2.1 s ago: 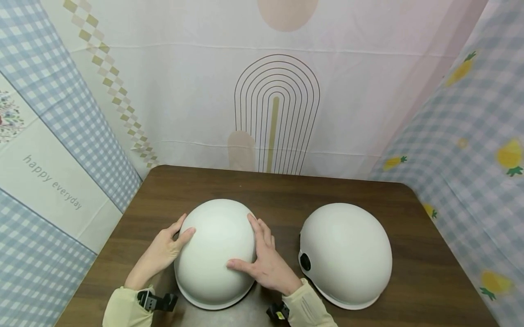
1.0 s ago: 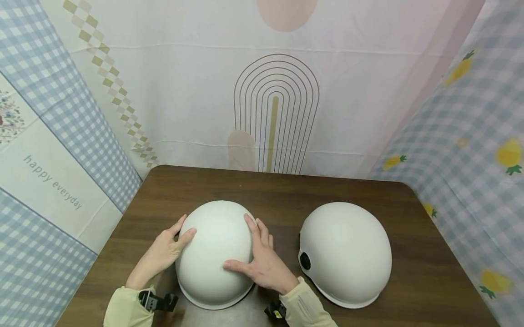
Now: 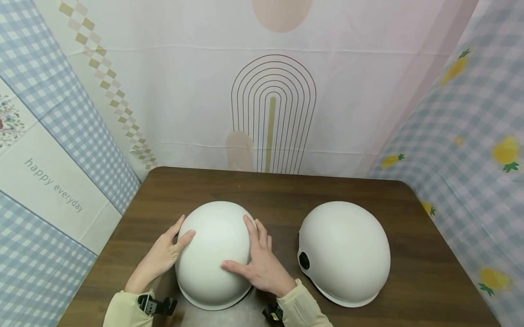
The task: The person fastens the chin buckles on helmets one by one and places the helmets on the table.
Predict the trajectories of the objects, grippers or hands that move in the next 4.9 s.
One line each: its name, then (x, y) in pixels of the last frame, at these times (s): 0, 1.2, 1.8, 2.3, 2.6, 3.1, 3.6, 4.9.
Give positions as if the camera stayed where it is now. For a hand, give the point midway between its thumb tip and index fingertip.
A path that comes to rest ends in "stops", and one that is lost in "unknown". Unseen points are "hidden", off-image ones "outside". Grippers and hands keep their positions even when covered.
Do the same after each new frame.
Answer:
left hand: (190, 221) (219, 224) (230, 228) (230, 229) (230, 227) (231, 223) (298, 238) (346, 234)
right hand: (236, 237) (236, 238) (238, 238) (297, 221) (346, 221) (371, 223) (373, 227) (383, 237)

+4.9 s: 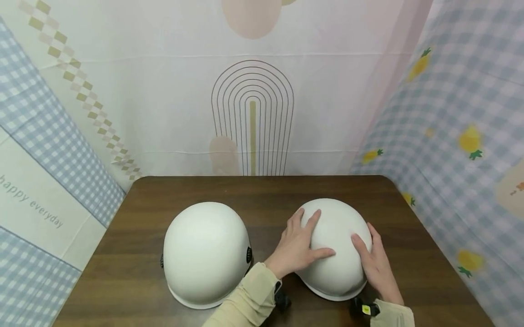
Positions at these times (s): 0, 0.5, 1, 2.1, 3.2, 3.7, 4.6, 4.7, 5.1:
left hand: (329, 227) (329, 224) (328, 223) (319, 221) (315, 221) (312, 221) (313, 219) (316, 219) (318, 219)
right hand: (364, 228) (366, 230) (365, 229) (360, 224) (358, 218) stops

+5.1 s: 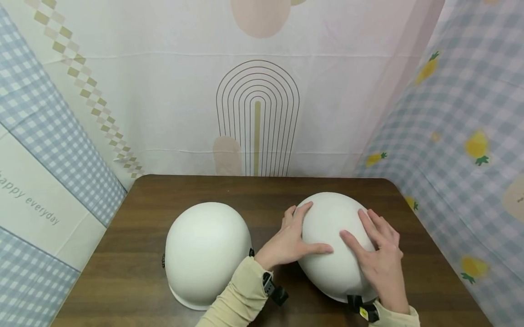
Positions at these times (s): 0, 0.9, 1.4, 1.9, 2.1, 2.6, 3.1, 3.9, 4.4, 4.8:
left hand: (323, 222) (311, 222) (307, 223) (304, 224) (305, 225) (304, 225) (301, 225) (302, 226) (321, 218) (331, 216)

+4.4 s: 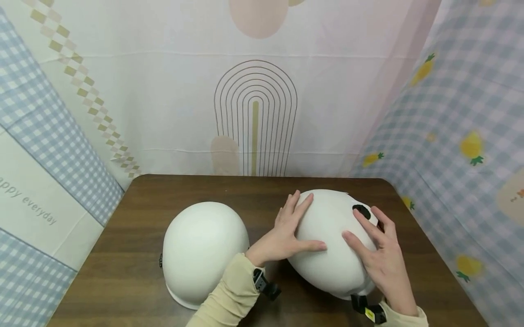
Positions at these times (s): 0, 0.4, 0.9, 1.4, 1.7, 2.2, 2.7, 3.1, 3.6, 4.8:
white helmet: (333, 243) (333, 244) (330, 243) (331, 243) (328, 242) (326, 243) (324, 243) (323, 243) (317, 245) (316, 248)
right hand: (351, 222) (353, 221) (358, 218) (354, 218) (348, 217) (345, 220) (341, 222) (340, 222) (341, 221) (346, 228)

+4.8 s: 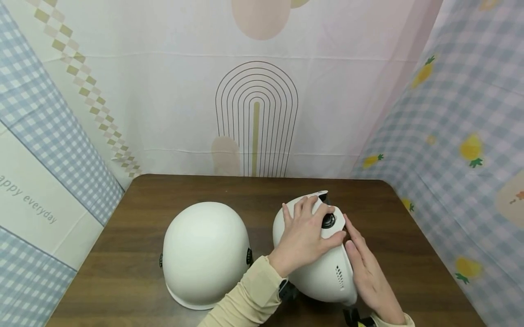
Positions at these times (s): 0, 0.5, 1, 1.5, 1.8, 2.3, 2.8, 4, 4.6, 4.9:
white helmet: (317, 248) (314, 249) (311, 249) (307, 248) (306, 248) (304, 249) (306, 249) (313, 249) (320, 250) (320, 251)
left hand: (340, 221) (337, 223) (333, 223) (330, 220) (325, 220) (319, 218) (313, 218) (292, 224) (286, 231) (284, 233)
right hand: (347, 229) (342, 234) (333, 245) (325, 249) (322, 251) (322, 252) (323, 249) (334, 241) (342, 236) (342, 234)

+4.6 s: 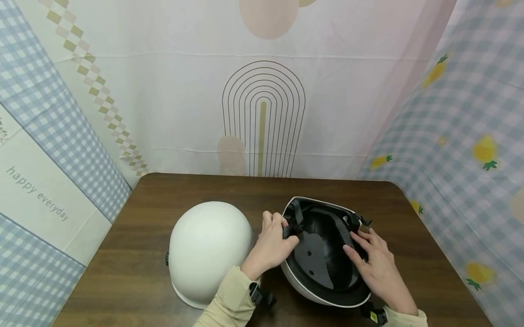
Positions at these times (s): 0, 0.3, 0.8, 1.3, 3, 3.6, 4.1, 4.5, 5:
left hand: (292, 232) (289, 234) (288, 239) (288, 240) (315, 239) (303, 242) (300, 243) stops

